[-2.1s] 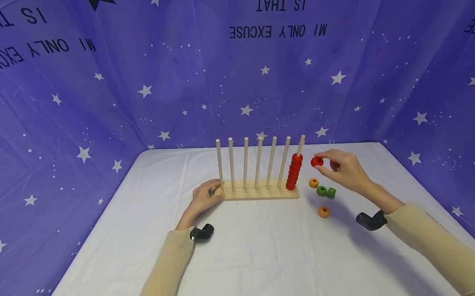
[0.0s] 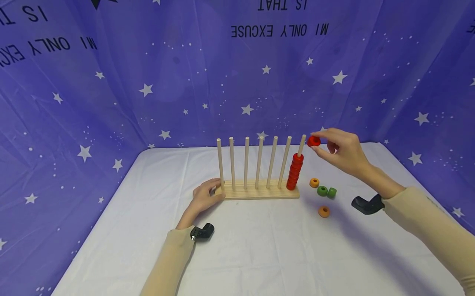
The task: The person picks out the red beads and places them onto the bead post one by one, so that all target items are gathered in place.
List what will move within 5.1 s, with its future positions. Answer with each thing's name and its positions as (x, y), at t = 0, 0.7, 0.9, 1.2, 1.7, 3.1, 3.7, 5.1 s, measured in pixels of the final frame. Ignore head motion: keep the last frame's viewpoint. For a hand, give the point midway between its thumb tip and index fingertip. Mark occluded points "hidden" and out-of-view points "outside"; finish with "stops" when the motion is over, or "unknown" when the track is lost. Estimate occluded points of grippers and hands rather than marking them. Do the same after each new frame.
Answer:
red wooden bead: (314, 141) (312, 139) (311, 138) (308, 135) (305, 133) (303, 139) (303, 141) hidden
right hand: (314, 143) (311, 140) (311, 139) (308, 137) (304, 135) (301, 140) (301, 143) unknown

